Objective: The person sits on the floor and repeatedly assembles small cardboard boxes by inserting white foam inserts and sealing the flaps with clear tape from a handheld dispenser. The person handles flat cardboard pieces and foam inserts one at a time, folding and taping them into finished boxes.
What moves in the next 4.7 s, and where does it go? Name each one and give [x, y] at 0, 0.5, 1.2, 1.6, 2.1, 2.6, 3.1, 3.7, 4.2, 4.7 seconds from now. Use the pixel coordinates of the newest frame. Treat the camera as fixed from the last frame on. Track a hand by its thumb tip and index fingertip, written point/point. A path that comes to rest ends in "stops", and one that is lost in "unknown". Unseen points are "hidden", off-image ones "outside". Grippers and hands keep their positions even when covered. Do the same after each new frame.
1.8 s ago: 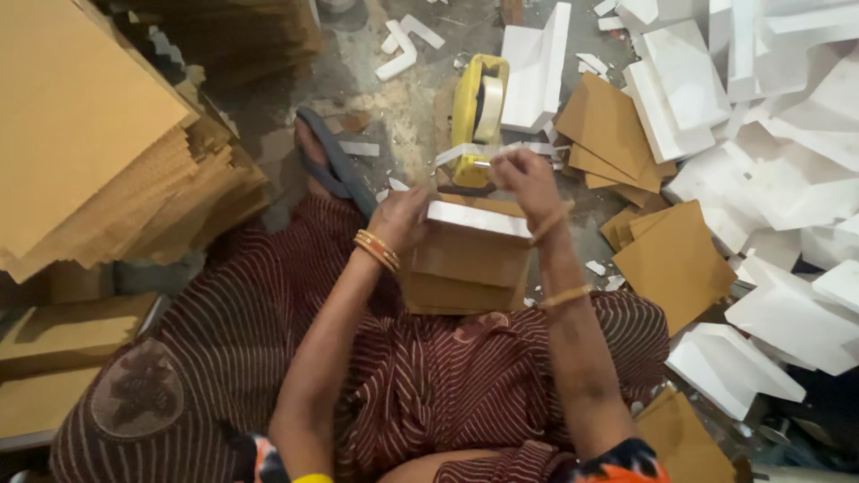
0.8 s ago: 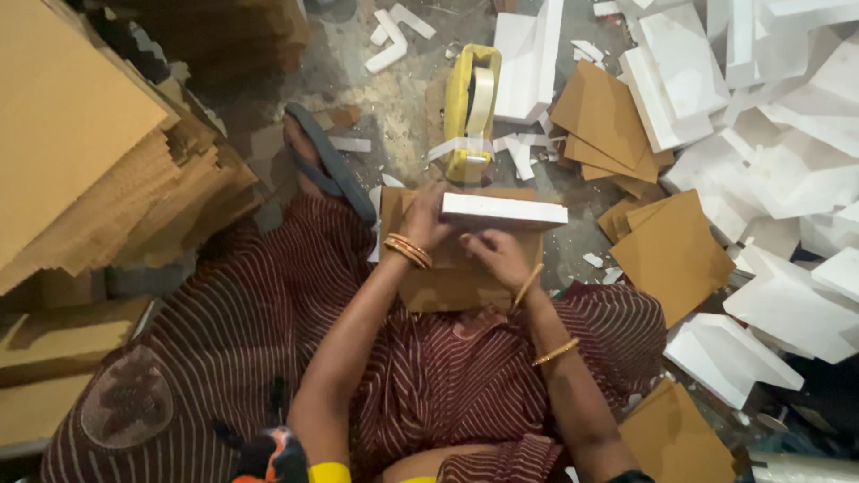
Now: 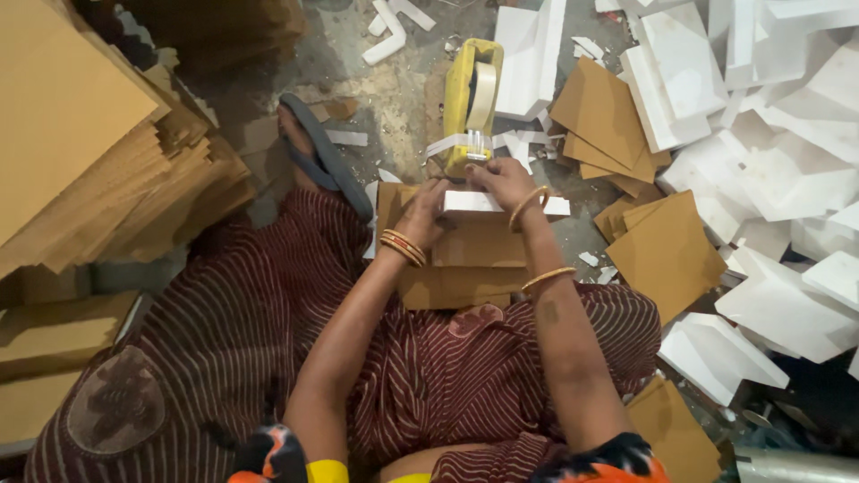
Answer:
cardboard-covered foam corner piece: [494, 231] [494, 228] [491, 235] [490, 238] [491, 236] [485, 235] [563, 235] [535, 149] [526, 215] [557, 201]
brown cardboard sheet: hidden hidden hidden hidden hidden hidden hidden [462, 76] [421, 105] [421, 105]
left hand: [454, 224]/[456, 183] [435, 215]/[446, 186] [444, 218]/[444, 195] [449, 227]/[446, 200] [466, 231]/[460, 171] [465, 227]/[447, 169] [422, 207]/[409, 184] [431, 207]/[423, 188] [423, 182]/[449, 184] [445, 206]/[444, 193]
right hand: [470, 170]/[476, 184] [470, 165]/[478, 172] [465, 194]/[470, 188] [480, 186]/[489, 176] [499, 235]/[493, 200] [498, 237]/[485, 196] [592, 245]/[613, 230] [571, 206]/[547, 185] [552, 241]/[531, 229] [581, 239]/[587, 226]

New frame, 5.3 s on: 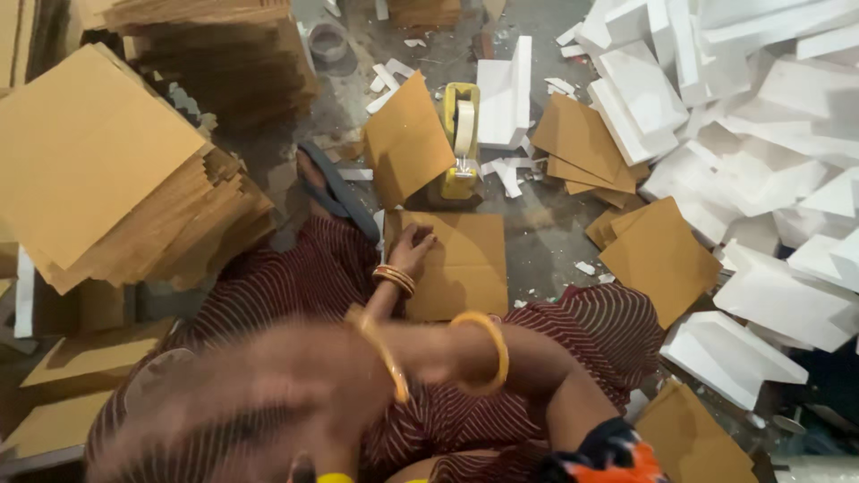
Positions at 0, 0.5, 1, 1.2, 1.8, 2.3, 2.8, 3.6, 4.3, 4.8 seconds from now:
brown cardboard sheet: [408, 140] [389, 142] [380, 150] [381, 149] [418, 241] [438, 253] [436, 254] [423, 287] [455, 233] hidden
white L-shaped foam insert: [503, 97] [503, 97] [503, 97] [503, 97] [503, 97] [503, 97] [503, 97] [466, 226] [459, 261] [462, 251]
left hand: [432, 238]/[430, 230] [425, 240]/[424, 232] [424, 239]/[423, 233] [426, 239]/[425, 233] [328, 206]/[360, 196] [410, 239]/[401, 205] [410, 230]/[413, 208] [413, 213]/[422, 188] [436, 257]/[438, 229] [431, 244]/[426, 219]
right hand: [292, 333]/[279, 289] [420, 154]/[430, 129] [410, 184]/[403, 159] [403, 181]/[395, 159] [473, 282]/[454, 264] [476, 312]/[456, 287] [504, 164]/[511, 146] [547, 241]/[551, 209] [508, 259]/[506, 223] [502, 248]/[508, 219]

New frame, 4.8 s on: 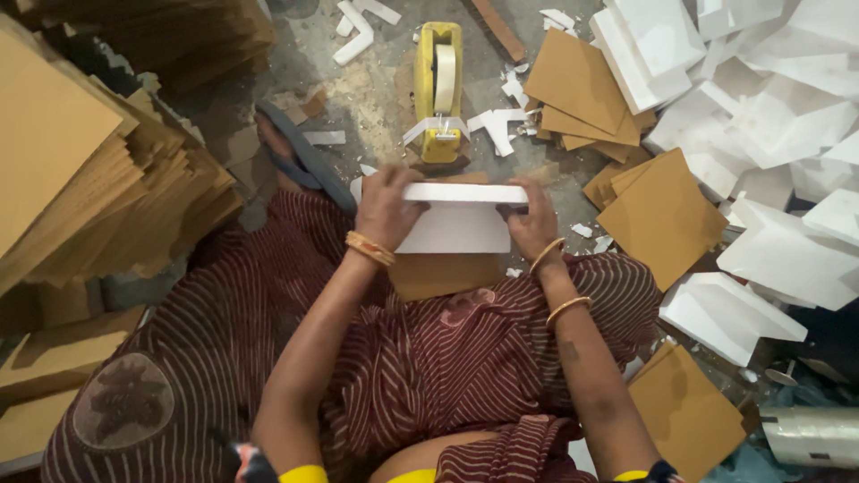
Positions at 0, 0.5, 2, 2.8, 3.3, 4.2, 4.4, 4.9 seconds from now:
white L-shaped foam insert: [459, 216] [468, 213] [471, 208] [462, 192] [463, 189] [444, 190] stops
brown cardboard sheet: [662, 216] [662, 216] [669, 204] [442, 236] [444, 227] stops
left hand: [425, 207]/[419, 178] [427, 202]/[420, 181] [452, 202]/[446, 178] [452, 199]/[439, 182] [437, 204]/[434, 181] [420, 207]/[392, 179] [428, 205]/[395, 180] [408, 211]/[393, 189]
right hand: [504, 208]/[511, 176] [494, 201]/[517, 167] [688, 201]/[688, 195] [458, 267]/[445, 233] [432, 254]/[443, 232] [479, 201]/[489, 173] [468, 207]/[494, 171] [479, 208]/[496, 176]

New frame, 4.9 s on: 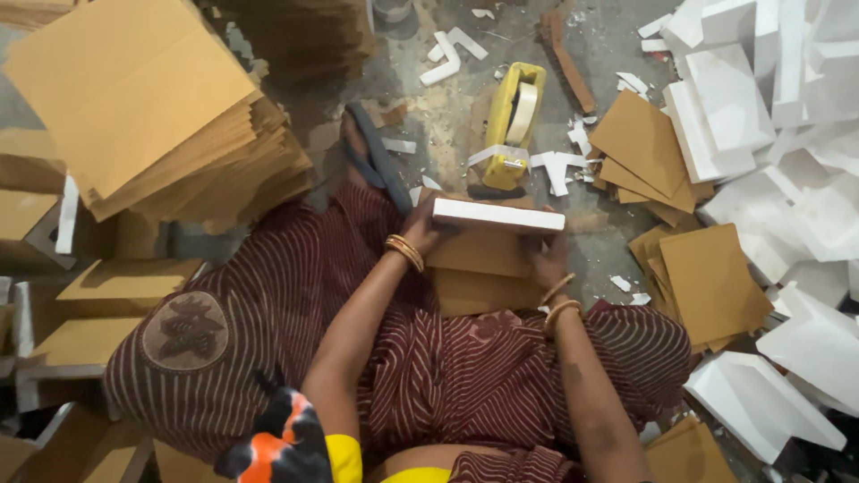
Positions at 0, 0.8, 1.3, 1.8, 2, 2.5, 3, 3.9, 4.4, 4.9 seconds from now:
white L-shaped foam insert: [497, 219] [485, 209] [485, 212] [480, 210] [477, 210] [484, 208] [485, 207] [488, 209] [486, 206] [493, 212]
brown cardboard sheet: [485, 250] [477, 241] stops
left hand: [460, 229]/[450, 205] [452, 220]/[446, 199] [453, 223]/[438, 198] [457, 219]/[437, 197] [452, 218]/[435, 193] [473, 205]/[479, 190] [478, 215]/[478, 196] [474, 204]/[481, 177] [474, 206]/[482, 185] [476, 215]/[485, 199]
right hand: [526, 241]/[549, 214] [518, 254]/[541, 228] [511, 233]/[529, 207] [506, 230]/[524, 201] [506, 230]/[526, 207] [520, 235]/[521, 208] [526, 155]/[521, 159] [524, 228]/[528, 217] [522, 184]/[515, 191] [526, 214]/[520, 199]

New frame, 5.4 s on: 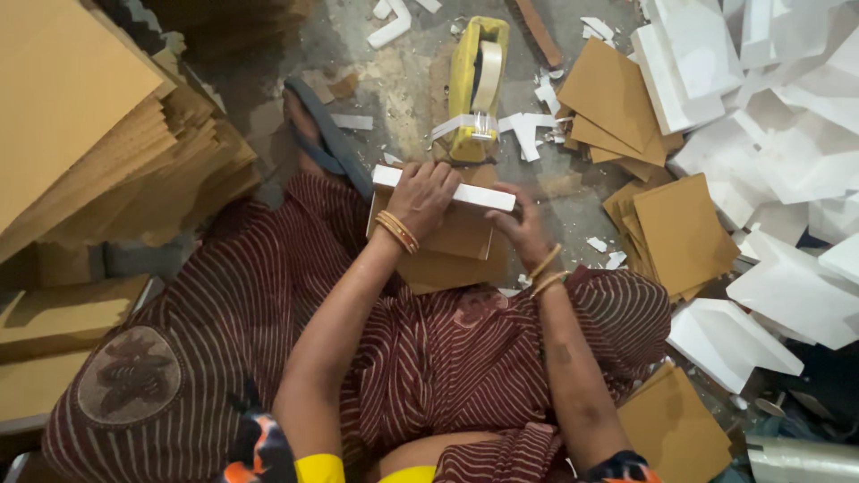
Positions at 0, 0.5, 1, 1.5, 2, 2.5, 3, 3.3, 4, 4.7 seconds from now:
white L-shaped foam insert: [459, 195] [474, 196] [484, 198] [511, 192] [511, 190] [506, 186] [512, 187] [508, 191] [505, 206] [491, 177]
brown cardboard sheet: [442, 229] [461, 230] [469, 229] [492, 226] [500, 225] [495, 221] [493, 223] [489, 224] [492, 240] [496, 221]
left hand: [444, 195]/[453, 180] [418, 193]/[435, 171] [420, 201]/[433, 172] [455, 192]/[463, 171] [473, 197]/[467, 173] [455, 196]/[459, 170] [458, 204]/[456, 169] [446, 199]/[454, 170] [456, 207]/[460, 182] [481, 198]/[470, 161]
right hand: [499, 208]/[499, 192] [512, 215]/[514, 201] [517, 132]/[510, 131] [476, 209]/[474, 203] [468, 212]/[464, 205] [506, 183]/[508, 182] [474, 153]/[479, 165] [470, 164]/[482, 171] [494, 197]/[498, 174] [502, 229]/[504, 211]

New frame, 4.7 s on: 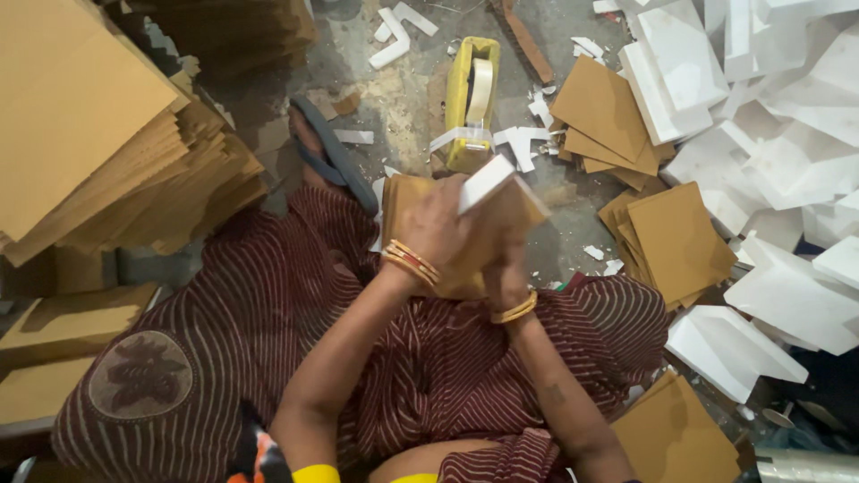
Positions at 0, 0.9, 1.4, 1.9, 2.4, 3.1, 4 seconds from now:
white L-shaped foam insert: [485, 188] [445, 203] [449, 204] [451, 201] [454, 225] [478, 220] [511, 212]
brown cardboard sheet: [490, 231] [443, 237] [444, 241] [444, 238] [439, 256] [466, 251] [480, 244]
left hand: [474, 208]/[462, 172] [450, 203]/[451, 190] [450, 205]/[452, 191] [452, 206]/[454, 193] [453, 224]/[459, 209] [434, 214]/[446, 198] [447, 207]/[458, 188]
right hand: [497, 239]/[499, 221] [497, 177]/[493, 182] [489, 222]/[491, 221] [488, 172]/[480, 174] [485, 216]/[472, 200] [513, 244]/[513, 214] [480, 207]/[478, 203]

